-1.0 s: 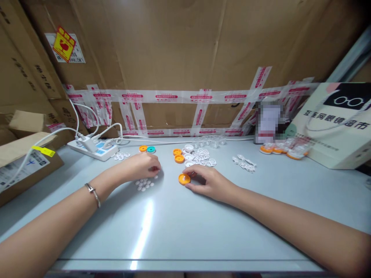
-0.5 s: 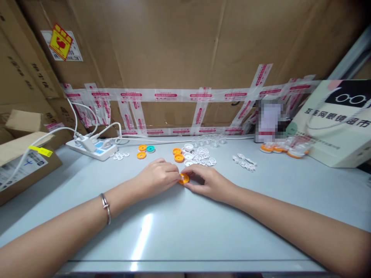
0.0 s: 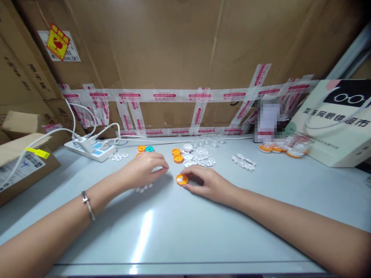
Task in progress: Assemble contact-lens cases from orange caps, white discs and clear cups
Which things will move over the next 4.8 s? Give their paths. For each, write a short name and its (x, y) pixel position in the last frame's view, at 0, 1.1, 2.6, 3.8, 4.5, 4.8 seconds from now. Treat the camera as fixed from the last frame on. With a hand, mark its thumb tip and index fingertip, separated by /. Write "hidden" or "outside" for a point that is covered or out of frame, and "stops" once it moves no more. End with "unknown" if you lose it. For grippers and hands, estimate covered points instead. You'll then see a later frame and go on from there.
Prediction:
left hand: (166, 171)/(168, 173) (181, 177)/(183, 177) (177, 181)/(181, 184) (169, 166)/(171, 169) stops
right hand: (185, 185)/(180, 179) (190, 174)/(186, 176) (190, 180)/(183, 182) (213, 144)/(215, 152) (209, 167)/(211, 163) (209, 163)/(212, 165)

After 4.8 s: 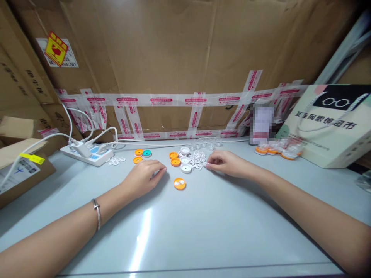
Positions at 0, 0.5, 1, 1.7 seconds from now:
left hand: (164, 170)/(166, 173) (166, 171)/(168, 173) (172, 170)/(177, 164) (185, 164)/(184, 166)

